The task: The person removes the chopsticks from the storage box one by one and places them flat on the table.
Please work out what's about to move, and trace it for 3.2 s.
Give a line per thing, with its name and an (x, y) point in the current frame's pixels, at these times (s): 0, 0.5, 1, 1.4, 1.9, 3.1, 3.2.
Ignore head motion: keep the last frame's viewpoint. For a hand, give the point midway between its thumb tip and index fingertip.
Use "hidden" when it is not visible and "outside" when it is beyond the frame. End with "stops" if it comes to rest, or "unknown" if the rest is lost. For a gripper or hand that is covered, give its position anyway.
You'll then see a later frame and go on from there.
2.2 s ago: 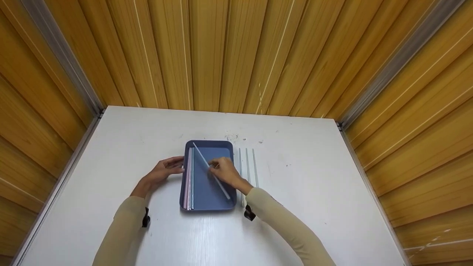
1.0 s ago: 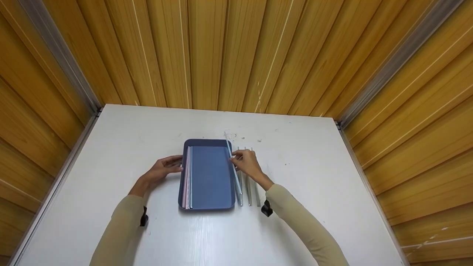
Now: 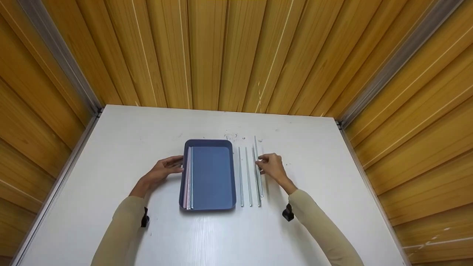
light blue chopstick: (259, 166) (263, 171) (264, 175) stops
right hand: (260, 163) (266, 168) (267, 173) (267, 174) (266, 175) (236, 156) (229, 156)

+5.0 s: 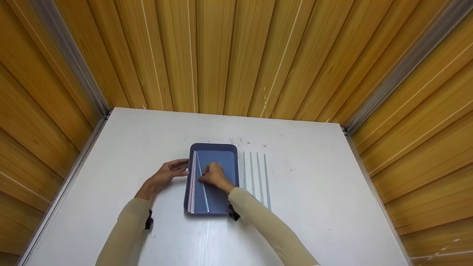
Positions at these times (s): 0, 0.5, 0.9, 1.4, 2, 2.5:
light blue chopstick: (202, 182) (206, 182) (208, 180) (212, 174) (219, 172) (230, 170)
right hand: (204, 180) (206, 179) (208, 178) (213, 172) (221, 170) (232, 168)

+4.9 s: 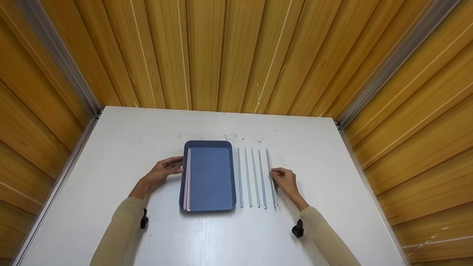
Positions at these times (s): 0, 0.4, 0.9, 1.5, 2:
right hand: (274, 174) (275, 175) (273, 176) (273, 177) (265, 162)

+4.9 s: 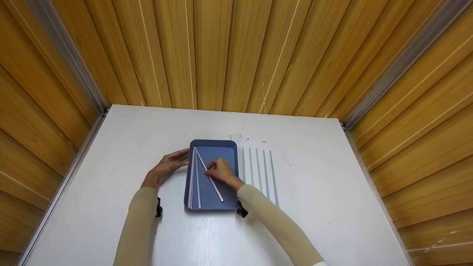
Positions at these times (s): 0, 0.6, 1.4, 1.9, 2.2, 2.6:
pink chopstick: (208, 174) (210, 174) (218, 169) (228, 169) (236, 168) (247, 168)
right hand: (210, 173) (213, 175) (221, 170) (230, 168) (237, 166) (249, 167)

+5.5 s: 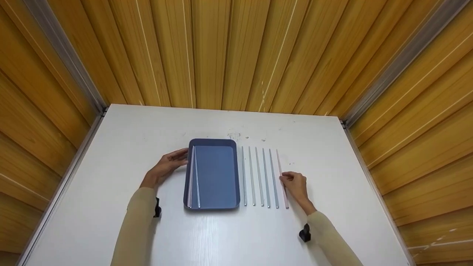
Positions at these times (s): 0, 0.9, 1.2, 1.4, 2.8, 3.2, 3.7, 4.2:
light blue chopstick: (197, 177) (197, 177) (197, 177) (197, 177) (197, 177) (196, 176) (203, 177) (210, 180)
right hand: (285, 178) (282, 166) (265, 158) (250, 157) (202, 173) (202, 174) (206, 177) (211, 179)

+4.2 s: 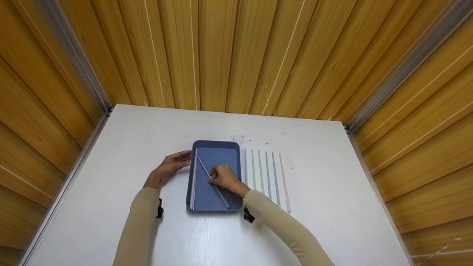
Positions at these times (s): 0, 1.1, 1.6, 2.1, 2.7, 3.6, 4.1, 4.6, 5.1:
light blue chopstick: (213, 182) (216, 176) (225, 174) (233, 173) (246, 171) (268, 172) (282, 174) (291, 178) (293, 181)
right hand: (214, 181) (218, 177) (226, 173) (235, 172) (247, 171) (270, 172) (284, 174) (293, 177) (296, 180)

